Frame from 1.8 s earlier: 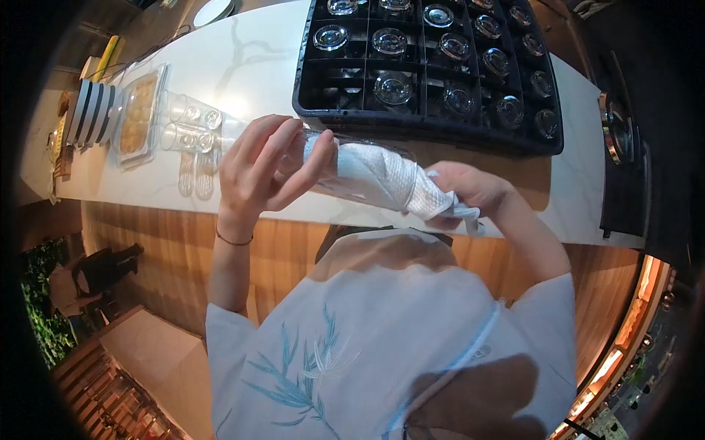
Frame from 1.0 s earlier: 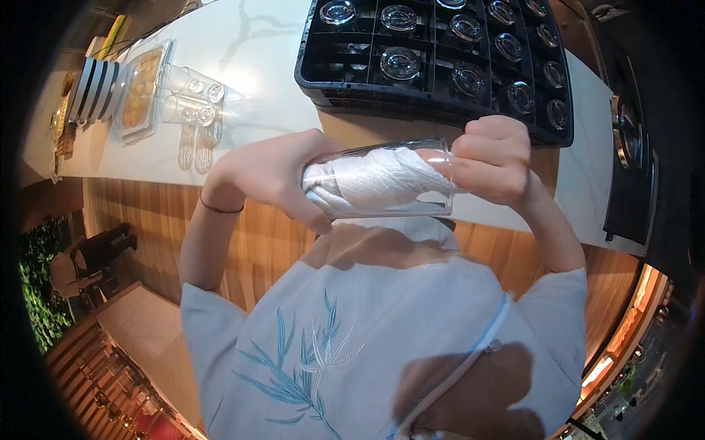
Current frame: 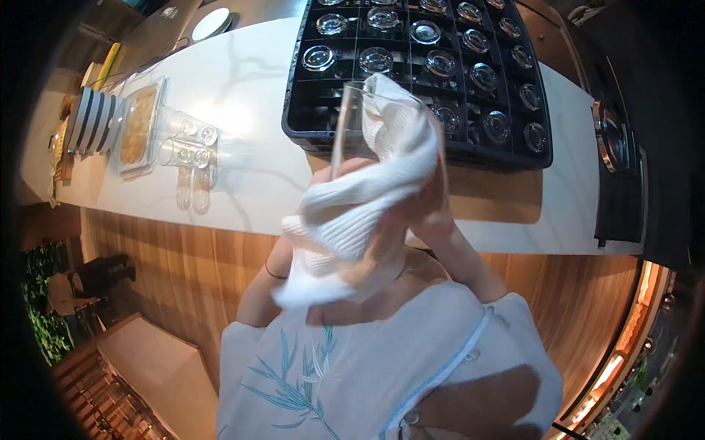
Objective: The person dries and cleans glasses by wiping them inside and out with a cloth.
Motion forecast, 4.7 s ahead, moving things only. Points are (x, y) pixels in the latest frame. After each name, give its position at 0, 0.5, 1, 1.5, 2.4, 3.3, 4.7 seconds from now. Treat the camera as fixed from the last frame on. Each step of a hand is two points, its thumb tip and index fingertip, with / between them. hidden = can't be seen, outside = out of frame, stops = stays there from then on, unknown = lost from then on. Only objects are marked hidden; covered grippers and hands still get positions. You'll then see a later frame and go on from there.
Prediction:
white cloth: (369, 192) (390, 172) (452, 159) (429, 197) (426, 219) (512, 161) (433, 164)
tall clear drinking glass: (355, 137) (389, 132) (374, 174) (365, 169) (373, 182) (374, 135) (391, 164)
left hand: (363, 187)/(373, 163) (371, 194)/(353, 142) (336, 183)/(338, 139) (323, 136)/(353, 127) (350, 151)/(370, 139) (324, 126)/(325, 98) (378, 195)/(360, 157)
right hand: (365, 212)/(419, 109) (411, 158)/(409, 127) (431, 163)/(392, 130) (387, 198)/(383, 166) (383, 239)/(378, 195) (527, 168)/(502, 144) (399, 177)/(430, 121)

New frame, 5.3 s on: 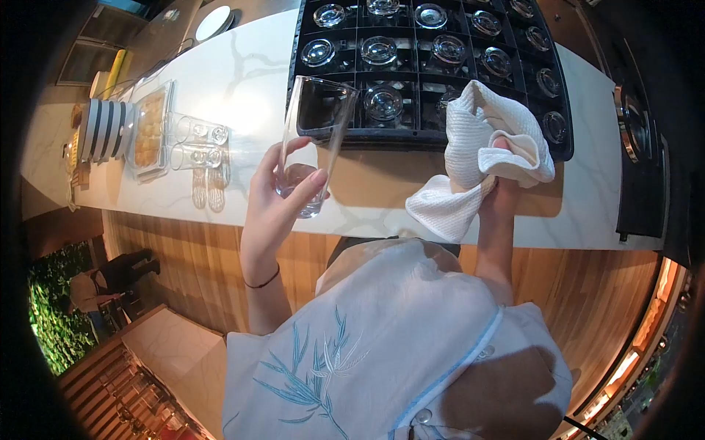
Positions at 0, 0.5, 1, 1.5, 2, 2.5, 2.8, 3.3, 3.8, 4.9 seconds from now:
white cloth: (485, 152) (494, 163) (506, 177) (502, 196) (434, 198) (514, 190) (514, 198) (523, 196) (523, 199) (502, 132)
tall clear drinking glass: (314, 141) (286, 115) (320, 98) (325, 106) stops
tall clear drinking glass: (383, 103) (383, 103) (383, 103) (383, 103) (383, 103) (383, 103) (385, 102) (367, 93) (353, 84) (329, 80)
left hand: (321, 174)/(307, 142) (289, 142)/(267, 116) (340, 110)/(320, 85) (434, 218)/(445, 131) (437, 250)/(461, 151) (394, 127)/(382, 84) (394, 123)/(367, 88) (386, 109)/(367, 86) (371, 78)/(344, 37) (364, 71)/(351, 35)
right hand: (499, 145)/(498, 126) (509, 160)/(509, 141) (527, 177)/(527, 161) (539, 210)/(478, 156) (505, 215)/(543, 144) (541, 200)/(521, 147) (564, 203)/(529, 153) (572, 194)/(537, 147) (564, 194)/(537, 150) (532, 129)/(555, 78)

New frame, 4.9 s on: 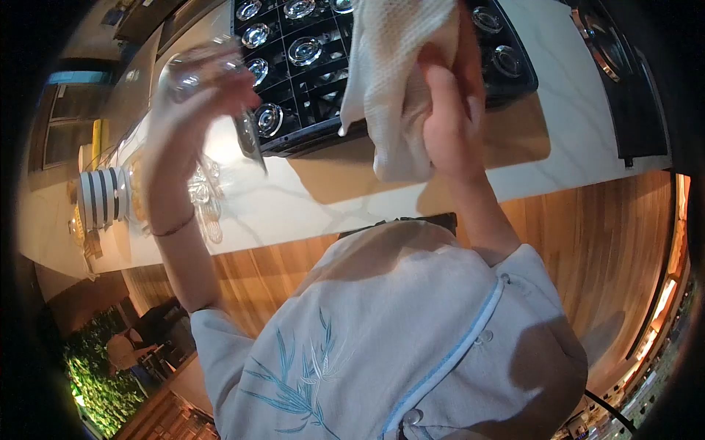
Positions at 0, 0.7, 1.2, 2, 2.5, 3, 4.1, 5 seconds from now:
white cloth: (397, 77) (359, 78) (282, 137) (359, 101) (297, 110) (337, 142) (327, 177) (241, 122)
tall clear drinking glass: (224, 101) (303, 159) (261, 124) (284, 170) (278, 149) (204, 137) (206, 162) (223, 165)
left hand: (238, 83)/(234, 56) (233, 91)/(340, 97) (180, 90)/(281, 74) (221, 106)/(311, 92) (204, 100)/(237, 75) (130, 161)/(151, 113) (137, 219)/(128, 165) (185, 175)/(172, 132)
right hand: (423, 59)/outside (428, 18)/(364, 27) (299, 186)/(291, 164) (360, 29)/(350, 22) (305, 102)/(291, 78) (355, 116)/(335, 94) (329, 135)/(301, 136) (257, 153)/(219, 123)

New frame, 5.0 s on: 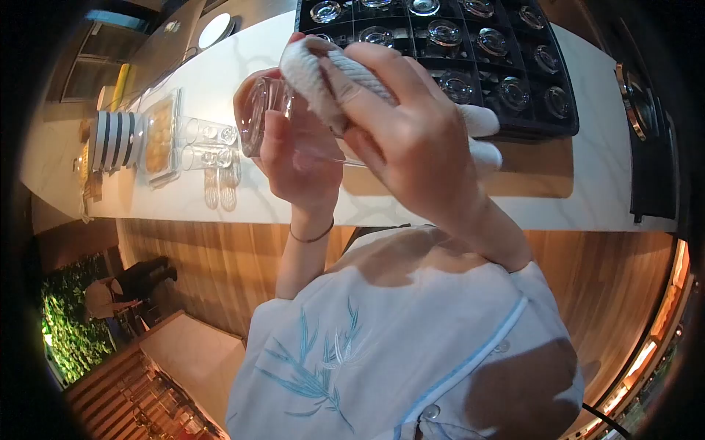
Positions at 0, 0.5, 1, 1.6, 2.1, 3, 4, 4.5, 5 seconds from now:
white cloth: (347, 86) (407, 146) (427, 125) (389, 148) (387, 179) (400, 164) (389, 148) (376, 147) (373, 173)
tall clear drinking glass: (319, 123) (312, 117) (311, 95) (327, 124) (333, 136) (329, 124) (339, 124) (344, 134) (330, 144)
left hand: (258, 123)/(254, 72) (195, 120)/(234, 72) (206, 114)/(237, 67) (239, 108)/(268, 68) (237, 121)/(268, 61) (233, 116)/(264, 56) (242, 110)/(271, 57) (268, 117)/(304, 70) (265, 150)/(282, 61)
right hand: (349, 124)/(326, 78) (419, 126)/(406, 115) (459, 124)/(438, 89) (405, 159)/(455, 96) (432, 193)/(388, 170) (442, 203)/(413, 175) (425, 185)/(407, 150) (409, 188)/(428, 167) (412, 199)/(386, 190)

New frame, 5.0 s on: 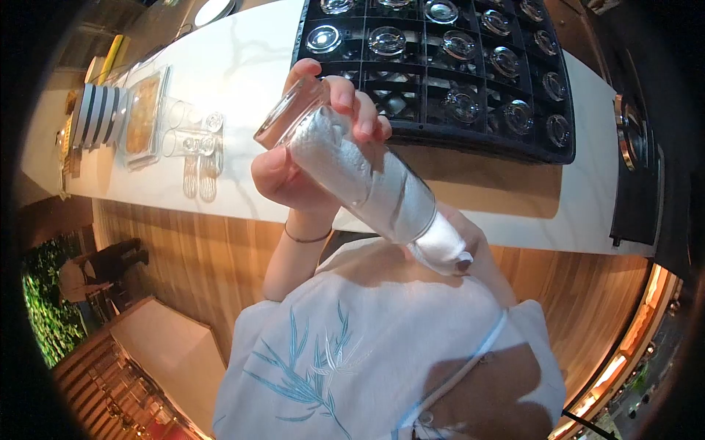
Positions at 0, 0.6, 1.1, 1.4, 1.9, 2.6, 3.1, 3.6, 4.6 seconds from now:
white cloth: (374, 187) (354, 157) (363, 187) (366, 176) (370, 161) (534, 165) (335, 114) (390, 189) (461, 195)
tall clear drinking glass: (347, 163) (333, 150) (333, 172) (344, 166) (355, 157) (304, 144) (309, 180) (369, 221) (364, 171)
left hand: (269, 161)/(302, 56) (246, 154)/(263, 77) (255, 200)/(260, 74) (269, 183)/(272, 78) (273, 159)/(289, 92) (210, 148)/(223, 84) (254, 218)/(229, 117) (407, 311)/(316, 280) (419, 209)/(378, 163)
right hand: (415, 220)/(385, 205) (406, 204)/(417, 190) (431, 201)/(390, 210) (422, 196)/(399, 200) (418, 193)/(429, 189) (579, 182)/(575, 152) (329, 181)/(352, 115) (398, 142)/(362, 146) (493, 158)/(451, 153)

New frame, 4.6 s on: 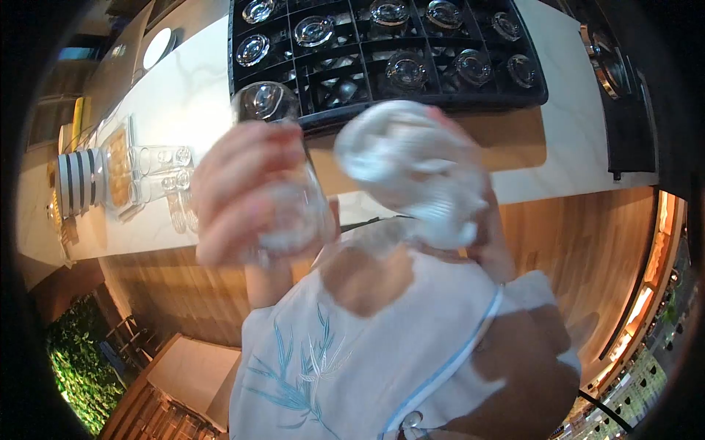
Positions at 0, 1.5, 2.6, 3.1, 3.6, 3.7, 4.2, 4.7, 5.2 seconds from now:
white cloth: (413, 167) (423, 169) (527, 172) (526, 174) (496, 169) (496, 161) (549, 98) (462, 88) (406, 80)
tall clear drinking glass: (281, 176) (335, 81) stops
tall clear drinking glass: (407, 71) (407, 71) (410, 71) (403, 10) (389, 6) (390, 6) (473, 67) (412, 141) (406, 135)
left hand: (339, 202)/(251, 176) (389, 208)/(394, 131) (399, 87)/(404, 51) (420, 26)/outside (413, 23)/outside (410, 16)/outside (486, 104)/(489, 53) (465, 160)/(460, 110) (362, 33)/(419, 52)
right hand: (439, 118)/(390, 126) (526, 168)/(443, 143) (542, 202)/(524, 132) (542, 198)/(524, 133) (507, 163)/(483, 145) (502, 161)/(480, 143) (521, 143)/(526, 98) (482, 100)/(496, 83) (420, 118)/(433, 78)

